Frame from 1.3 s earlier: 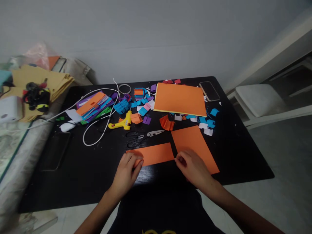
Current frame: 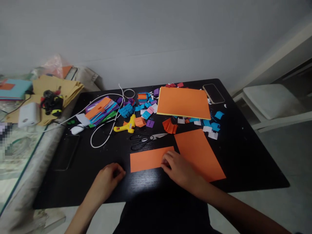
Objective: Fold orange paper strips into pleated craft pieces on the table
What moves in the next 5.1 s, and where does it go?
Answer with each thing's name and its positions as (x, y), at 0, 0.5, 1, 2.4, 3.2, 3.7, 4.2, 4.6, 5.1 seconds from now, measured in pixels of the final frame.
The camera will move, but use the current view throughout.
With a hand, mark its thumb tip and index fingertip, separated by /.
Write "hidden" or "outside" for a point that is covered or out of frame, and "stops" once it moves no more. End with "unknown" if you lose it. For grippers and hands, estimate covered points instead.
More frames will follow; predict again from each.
folded orange paper sheet: (152, 159) (154, 157) (154, 158) (183, 85) (229, 74) (217, 68) (207, 72) (226, 55) (212, 65)
black-handled scissors: (148, 139) (148, 139) (148, 139) (113, 113) (155, 120) (153, 119) (156, 119) stops
left hand: (125, 171)/(124, 175) (144, 170)/(148, 164) (143, 169)/(148, 165) (129, 132)/(125, 126) (153, 134)/(140, 137) (151, 134)/(138, 137) unknown
right hand: (165, 163)/(164, 167) (151, 168)/(151, 170) (181, 161)/(181, 166) (190, 104)/(189, 96) (205, 83)/(210, 77) (202, 86)/(201, 71) (204, 83)/(213, 59) (200, 85)/(214, 61) (191, 90)/(199, 77)

